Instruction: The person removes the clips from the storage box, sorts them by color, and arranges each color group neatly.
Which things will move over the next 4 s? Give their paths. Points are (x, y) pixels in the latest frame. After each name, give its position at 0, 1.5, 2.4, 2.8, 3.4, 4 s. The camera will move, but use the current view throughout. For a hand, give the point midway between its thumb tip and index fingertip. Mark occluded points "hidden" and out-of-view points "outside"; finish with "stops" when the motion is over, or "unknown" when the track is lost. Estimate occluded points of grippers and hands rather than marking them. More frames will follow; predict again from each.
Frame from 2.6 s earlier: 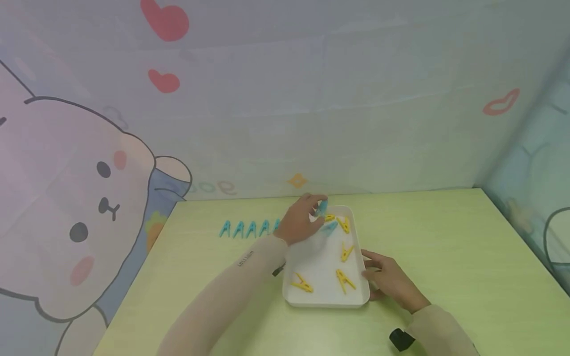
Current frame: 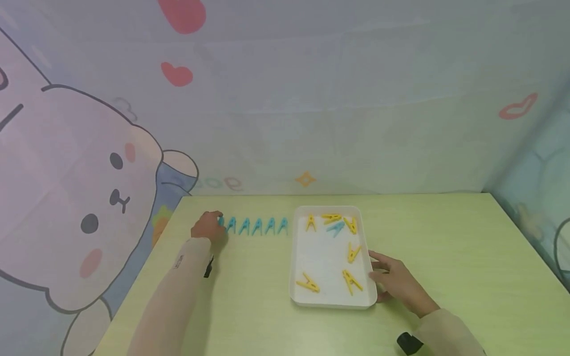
yellow clothespin: (309, 284) (309, 284) (312, 287) (318, 285) (318, 238) (288, 214)
left hand: (225, 218) (263, 201) (308, 279) (317, 276) (316, 237) (288, 211)

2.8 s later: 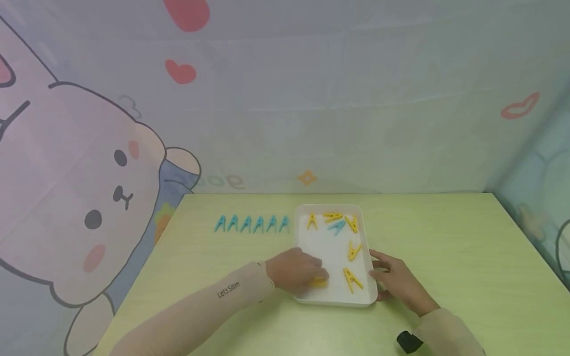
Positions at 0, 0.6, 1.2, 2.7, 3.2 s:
yellow clothespin: (319, 283) (319, 237) (289, 212) (285, 234) hidden
left hand: (317, 274) (317, 235) (289, 209) (281, 238) (288, 214)

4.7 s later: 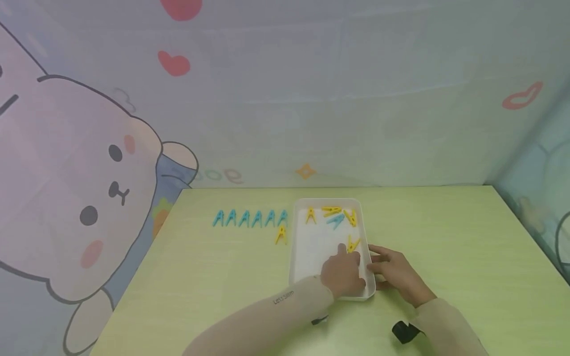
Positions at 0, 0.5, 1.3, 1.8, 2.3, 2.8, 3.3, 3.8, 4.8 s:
yellow clothespin: hidden hidden (301, 231) (286, 215) (291, 231) (291, 231) (288, 224) (269, 224) (267, 232)
left hand: (352, 269) (344, 264) (298, 222) (283, 213) (272, 216) (282, 223) (286, 223) (265, 223) (261, 234)

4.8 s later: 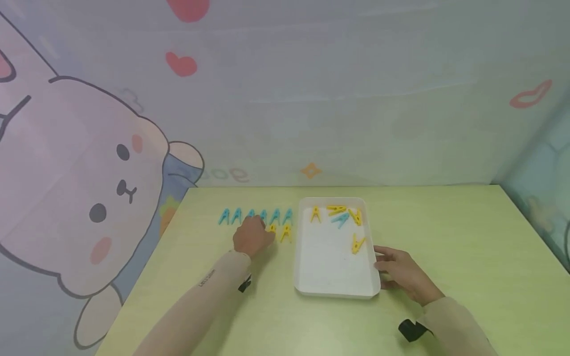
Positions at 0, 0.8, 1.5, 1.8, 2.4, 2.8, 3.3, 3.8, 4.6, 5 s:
yellow clothespin: (357, 244) (357, 244) (355, 251) (356, 254) (350, 232) (322, 213) (287, 206) (263, 214) (262, 228) (261, 231)
left hand: (266, 232) (343, 230) (348, 245) (347, 246) (341, 228) (318, 214) (287, 206) (265, 213) (261, 229) (277, 193)

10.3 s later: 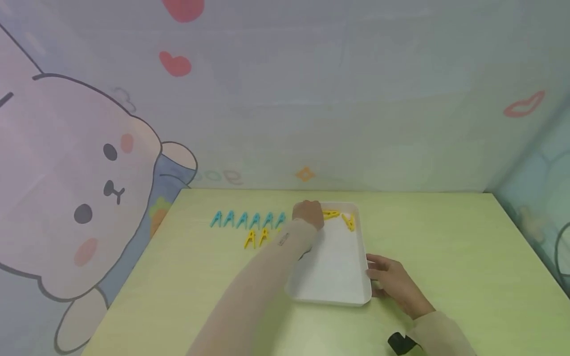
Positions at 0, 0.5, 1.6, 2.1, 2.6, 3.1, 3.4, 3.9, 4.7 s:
yellow clothespin: hidden hidden (256, 211) (241, 230) hidden hidden hidden (236, 239) (236, 239)
left hand: (311, 217) (314, 214) (259, 211) (243, 229) (243, 236) (248, 223) (270, 195) (301, 179) (331, 212)

